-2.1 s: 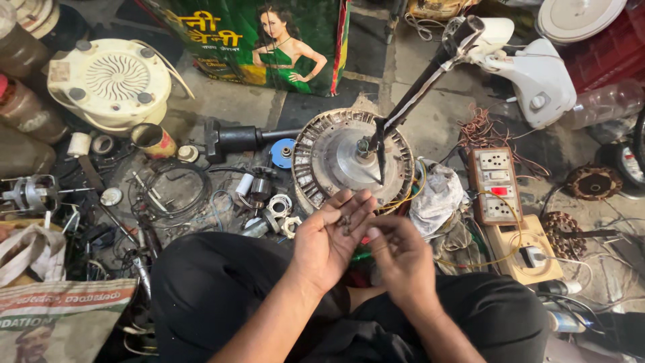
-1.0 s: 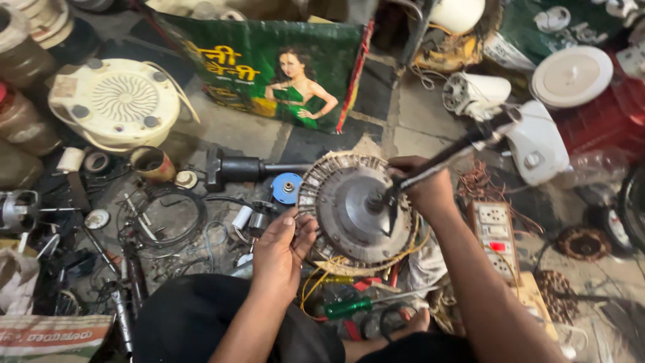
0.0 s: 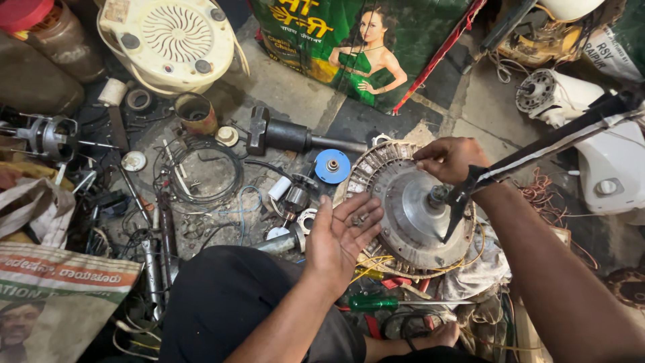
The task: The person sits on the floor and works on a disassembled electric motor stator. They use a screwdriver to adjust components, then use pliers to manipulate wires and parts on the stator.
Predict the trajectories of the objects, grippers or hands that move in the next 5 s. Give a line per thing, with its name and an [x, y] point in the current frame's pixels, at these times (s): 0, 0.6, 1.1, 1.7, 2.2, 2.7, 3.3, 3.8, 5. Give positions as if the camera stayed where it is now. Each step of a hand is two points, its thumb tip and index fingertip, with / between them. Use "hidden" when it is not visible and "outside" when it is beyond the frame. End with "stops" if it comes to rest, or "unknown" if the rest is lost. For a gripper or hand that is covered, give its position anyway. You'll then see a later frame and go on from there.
handful of small screws: [358, 219] [355, 219] hidden hidden hidden hidden hidden hidden [373, 251]
left hand: [322, 200]/[367, 197] [323, 199]/[364, 197] [344, 207]/[365, 209] [356, 214]/[372, 223] [357, 214]/[373, 221] [362, 214]/[372, 223] [364, 215]/[373, 223] [366, 215]/[375, 224] [353, 234]/[374, 222]
right hand: [420, 166]/[418, 156] [419, 164]/[413, 158] [418, 166]/[419, 158] [419, 162]/[418, 155] [414, 164]/[422, 158] [409, 157]/[421, 158] [410, 159]/[426, 163] [409, 157]/[425, 163] [392, 282]/[404, 257]

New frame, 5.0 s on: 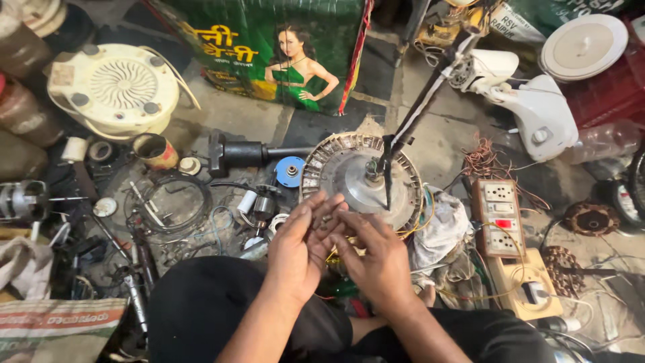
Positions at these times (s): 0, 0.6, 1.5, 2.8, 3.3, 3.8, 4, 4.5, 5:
left hand: [305, 209]/[323, 196] [325, 213]/[335, 208] [336, 179]/[333, 179] [369, 222]/[354, 213] [370, 226]/[354, 215] [369, 226]/[354, 216] [372, 224]/[356, 214] [374, 258]/[372, 243] [288, 171]/[287, 167]
right hand: [343, 240]/[348, 217] [426, 239]/[423, 227] [420, 199]/[418, 191] [416, 203]/[421, 198] [416, 202]/[419, 197] [419, 201]/[420, 200] [418, 197]/[423, 203] [380, 248]/[374, 244] [366, 228]/[368, 221]

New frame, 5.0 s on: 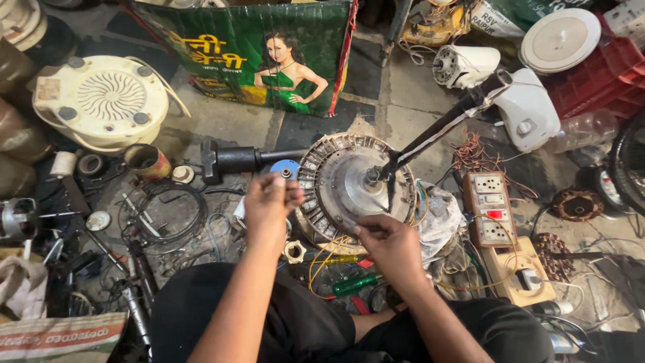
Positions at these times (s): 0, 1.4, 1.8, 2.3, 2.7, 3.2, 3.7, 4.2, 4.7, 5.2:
left hand: [279, 181]/[278, 177] [337, 164]/[331, 159] [338, 165]/[335, 159] [330, 166]/[328, 158] [328, 161]/[327, 156] [328, 163]/[322, 159] [331, 166]/[324, 165] [331, 167]/[326, 166] [330, 168]/[327, 162] [332, 166]/[328, 161]
right hand: [359, 233]/[361, 226] [397, 233]/[398, 224] [389, 221]/[389, 216] [395, 206]/[395, 200] stops

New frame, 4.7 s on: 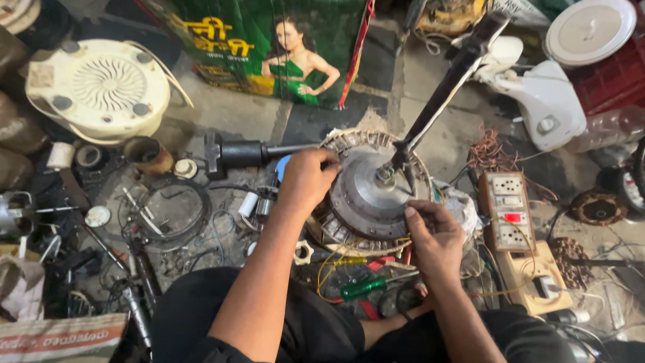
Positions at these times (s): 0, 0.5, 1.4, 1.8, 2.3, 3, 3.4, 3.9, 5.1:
left hand: [339, 168]/[336, 161] [342, 166]/[337, 161] [337, 168]/[335, 161] [335, 164]/[338, 160] [318, 152]/[323, 153] [327, 160]/[333, 154] [326, 160]/[333, 157] [326, 160]/[333, 154] [338, 159]/[339, 150]
right hand: [411, 211]/[411, 204] [409, 213]/[410, 205] [410, 214]/[410, 207] [405, 218]/[405, 210] [396, 233]/[394, 223] [385, 225]/[396, 225] [382, 226]/[394, 224] [381, 226]/[393, 225] [331, 159]/[326, 148]

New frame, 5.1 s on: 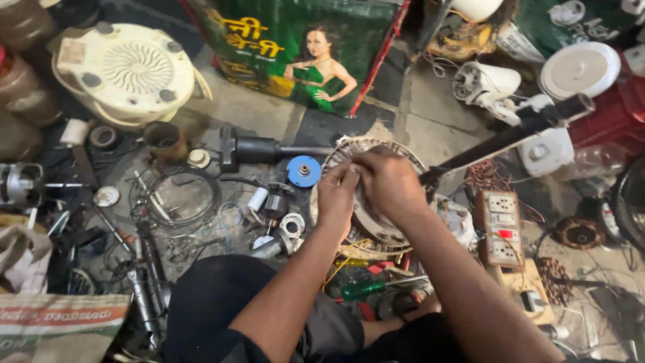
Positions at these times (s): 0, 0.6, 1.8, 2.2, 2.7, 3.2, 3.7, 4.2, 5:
metal ceiling fan motor with black downrod: [413, 187] [412, 181] [407, 197] [403, 194] stops
left hand: [356, 168]/[358, 159] [344, 169]/[346, 153] [372, 230]/[368, 201] [356, 226]/[360, 199] [354, 225]/[361, 200] [348, 209]/[362, 206] [350, 209]/[356, 197] stops
right hand: [359, 168]/[354, 156] [367, 165]/[364, 155] [380, 211]/[381, 198] [370, 223]/[365, 211] [364, 227]/[362, 219] [455, 236]/[453, 232] [428, 228]/[442, 223] [432, 226]/[438, 220] [435, 226]/[436, 219]

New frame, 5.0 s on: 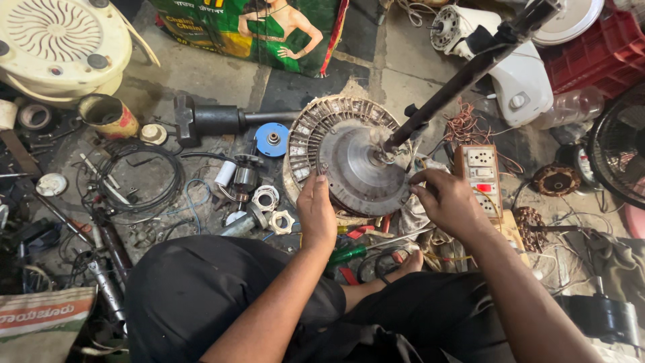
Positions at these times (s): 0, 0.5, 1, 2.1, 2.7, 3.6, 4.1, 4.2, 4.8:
left hand: [321, 178]/[328, 163] [321, 178]/[331, 164] [321, 177]/[329, 163] [318, 186]/[325, 169] [320, 186]/[332, 169] [332, 182]/[330, 174] [337, 186]/[329, 182] [334, 185]/[336, 176] [329, 189]/[336, 175]
right hand: [411, 190]/[413, 182] [411, 194]/[416, 182] [415, 194]/[410, 183] [332, 197]/[333, 185] [319, 187]/[333, 182] [457, 208]/[448, 213] [420, 197]/[421, 189] [416, 195]/[417, 186] [415, 195]/[419, 191]

